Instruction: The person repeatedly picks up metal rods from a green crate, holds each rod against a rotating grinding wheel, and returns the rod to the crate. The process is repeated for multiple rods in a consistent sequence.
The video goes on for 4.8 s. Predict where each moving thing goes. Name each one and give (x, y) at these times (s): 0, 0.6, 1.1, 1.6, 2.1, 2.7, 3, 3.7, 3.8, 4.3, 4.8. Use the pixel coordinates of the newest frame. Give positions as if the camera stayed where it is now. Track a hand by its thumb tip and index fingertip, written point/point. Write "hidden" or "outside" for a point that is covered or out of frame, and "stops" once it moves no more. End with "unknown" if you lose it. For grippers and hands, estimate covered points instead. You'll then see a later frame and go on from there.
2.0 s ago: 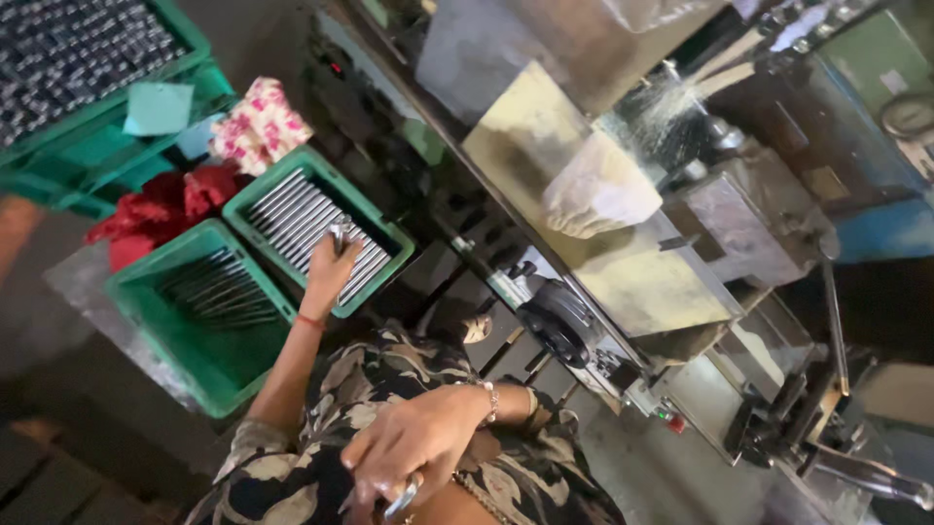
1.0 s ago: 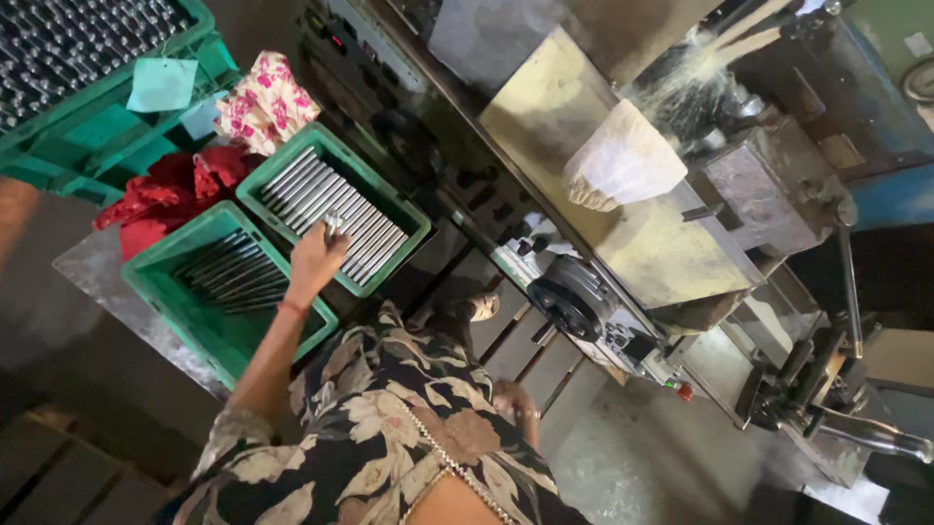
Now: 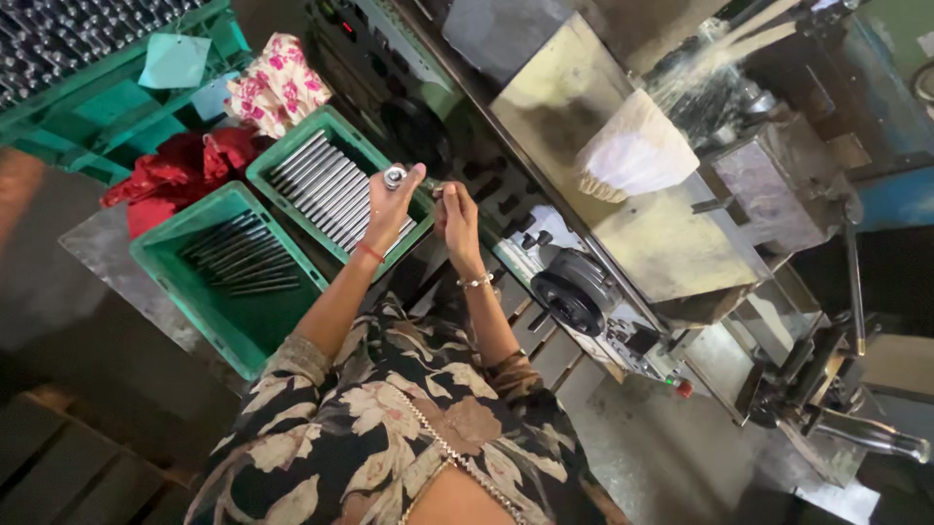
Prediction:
polished steel rod: (394, 179) (376, 187) (359, 192) (318, 143) (294, 150) stops
polished steel rod: hidden hidden hidden hidden hidden hidden (252, 286) (421, 219) (442, 209) (473, 242) (487, 225)
metal ring clamp with screw: (400, 178) (380, 184) (433, 150) (521, 257) (516, 263) (499, 257) (488, 262) (450, 208) (456, 205) (477, 241) (509, 208)
left hand: (422, 168)/(404, 193) (400, 165)/(395, 188) (362, 184)/(358, 182) (358, 148)/(351, 140) (333, 128)/(329, 124) (264, 215)/(252, 213) (283, 281)/(281, 265) (428, 224)/(420, 187) (450, 218)/(454, 193) (480, 258)/(478, 235) (529, 220)/(520, 218)
right hand: (450, 183)/(436, 196) (418, 181)/(407, 180) (465, 166)/(458, 160) (538, 272)/(533, 268) (532, 279)/(530, 275) (514, 267)/(512, 262) (506, 273)/(506, 269) (475, 226)/(472, 219) (480, 226)/(477, 218) (506, 233)/(496, 256) (531, 237)/(536, 238)

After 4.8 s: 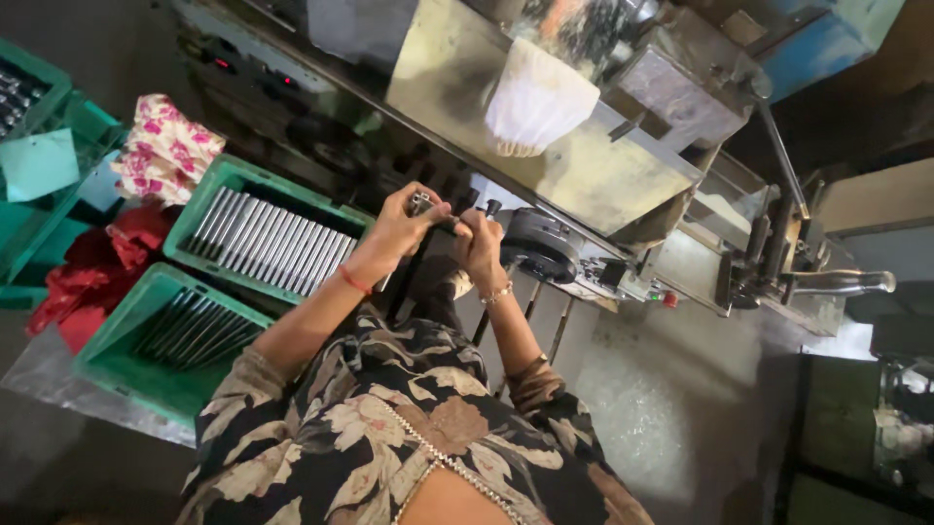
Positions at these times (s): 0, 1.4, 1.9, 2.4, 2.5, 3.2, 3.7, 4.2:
polished steel rod: (407, 229) (652, 81) (652, 33) outside outside outside outside outside
metal ring clamp with screw: (423, 204) (670, 75) outside outside outside outside outside outside
long steel tailstock lever: (784, 156) (784, 156) (787, 148) (763, 162) (760, 163) (770, 155) (774, 152) (778, 148)
left hand: (445, 210)/(437, 211) (686, 93)/(673, 94) outside outside outside outside outside outside
right hand: (455, 224)/(463, 222) (677, 130)/(655, 135) (814, 128)/(807, 117) (825, 170)/(809, 191) (818, 178)/(802, 198) (838, 169)/(814, 188) (838, 167)/(817, 184) (823, 170)/(808, 188)

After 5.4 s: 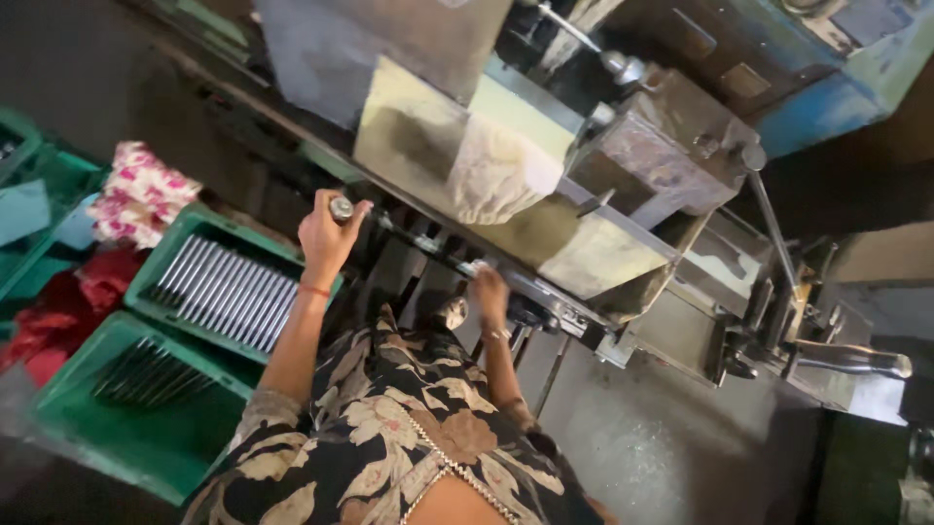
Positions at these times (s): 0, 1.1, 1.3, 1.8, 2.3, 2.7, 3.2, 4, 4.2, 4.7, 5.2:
polished steel rod: (340, 210) (242, 305) (243, 308) (225, 288) (253, 298) (170, 264) stops
polished steel rod: hidden hidden hidden hidden hidden hidden hidden hidden (146, 392) (297, 306) (309, 347)
metal ring clamp with screw: (344, 209) (225, 318) (226, 320) (196, 304) (204, 253) (365, 303) (378, 311) (349, 328) (339, 332) (306, 301) (330, 335)
left hand: (368, 202)/(343, 207) (250, 295)/(240, 317) (248, 307)/(227, 326) (213, 276)/(208, 309) (237, 294)/(244, 296) (166, 255)/(167, 248) (164, 262)/(171, 248) (177, 399)/(166, 375) (156, 381)/(141, 371) (302, 319)/(291, 285) (328, 359)/(320, 334)
right hand: (478, 262)/(471, 266) (277, 288)/(270, 303) (274, 290)/(267, 301) (232, 291)/(232, 284) (247, 259)/(246, 253) (389, 308)/(390, 303) (399, 318)/(400, 312) (375, 334)/(380, 327) (364, 336)/(369, 329) (332, 315)/(332, 305) (371, 331)/(361, 335)

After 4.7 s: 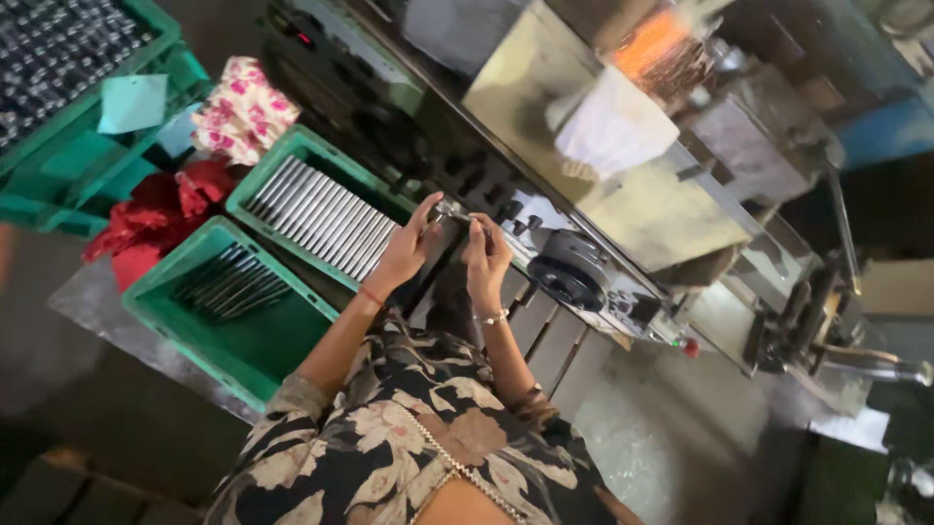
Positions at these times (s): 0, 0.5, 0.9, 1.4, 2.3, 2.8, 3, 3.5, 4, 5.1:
polished steel rod: (433, 217) (456, 246) (456, 208) (438, 248) (510, 222) (538, 205) (555, 197) (628, 180) (689, 58) (685, 43)
metal ring clamp with screw: (451, 210) (469, 242) (469, 202) (468, 206) (523, 223) (558, 207) (572, 197) (675, 158) hidden hidden
long steel tailstock lever: (845, 230) (845, 230) (845, 230) (845, 230) (845, 230) (845, 230) (845, 230) (845, 230) (843, 211) (826, 221)
left hand: (437, 230)/(432, 196) (476, 261)/(473, 236) (486, 222)/(485, 193) (491, 217)/(482, 215) (556, 238)/(547, 231) (586, 218)/(576, 215) (605, 206)/(594, 204) (712, 156)/(701, 156) outside outside
right hand: (476, 226)/(472, 218) (497, 250)/(487, 254) (517, 239)/(507, 250) (508, 242)/(517, 235) (548, 259)/(556, 244) (584, 258)/(575, 264) (601, 240)/(587, 249) (714, 194)/(730, 212) (896, 233)/(893, 248) (883, 245)/(860, 266)

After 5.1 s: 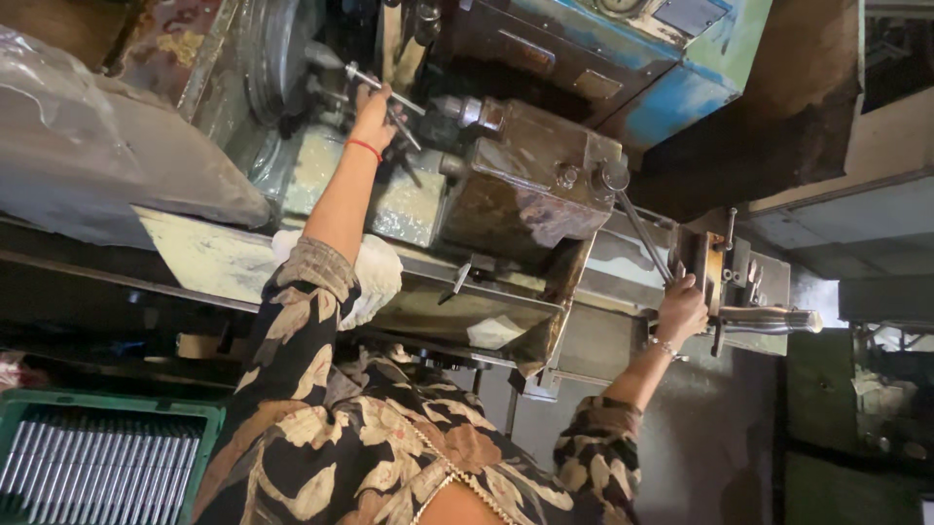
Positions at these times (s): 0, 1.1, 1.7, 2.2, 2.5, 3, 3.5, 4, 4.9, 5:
polished steel rod: (387, 89) (386, 102) (375, 87) (375, 88) (383, 79) (220, 306) (36, 501) outside outside outside
polished steel rod: (400, 125) (399, 98) (390, 83) (393, 84) (390, 88) (385, 94) (385, 94) hidden hidden hidden
metal ring clamp with screw: (352, 70) (348, 80) (335, 76) (336, 73) (337, 38) (223, 290) (40, 494) outside outside outside
metal ring clamp with screw: hidden (363, 77) (354, 68) (354, 67) (349, 73) (341, 81) (341, 81) hidden hidden hidden
long steel tailstock lever: (644, 238) (649, 230) (645, 238) (657, 247) stops
left hand: (396, 69)/(384, 64) (397, 68)/(365, 60) (379, 52)/(346, 45) (372, 44)/(353, 45) (385, 37)/(369, 38) (255, 301)/(252, 310) (63, 472)/(59, 489) outside outside outside
right hand: (692, 269)/(683, 290) (706, 256)/(697, 275) (685, 272)/(680, 287) (687, 299)/(708, 300) (576, 382)/(559, 397) (528, 404)/(524, 405) (245, 436)/(240, 441) outside outside outside

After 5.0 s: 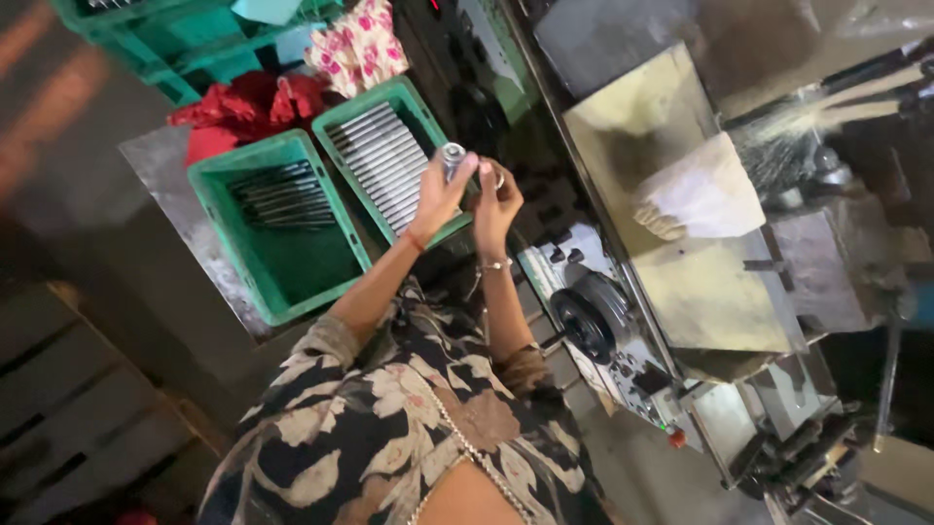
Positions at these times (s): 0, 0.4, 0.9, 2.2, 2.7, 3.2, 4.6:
polished steel rod: (451, 160) (359, 136) hidden hidden hidden hidden hidden
polished steel rod: hidden hidden hidden (371, 189) (502, 190) (519, 201) (546, 262)
metal ring clamp with screw: (455, 155) (540, 149) (569, 234) (499, 205) (520, 192) (522, 200) (574, 247)
left hand: (476, 157)/(465, 163) (382, 138)/(383, 125) (310, 212)/(309, 193) (382, 189)/(378, 185) (509, 196)/(511, 178) (544, 218)/(534, 209) (591, 263)/(579, 260)
right hand: (489, 158)/(485, 153) (565, 173)/(561, 169) (588, 254)/(583, 251) (523, 222)/(520, 217) (540, 218)/(530, 211) (560, 232)/(542, 245) (585, 307)/(569, 308)

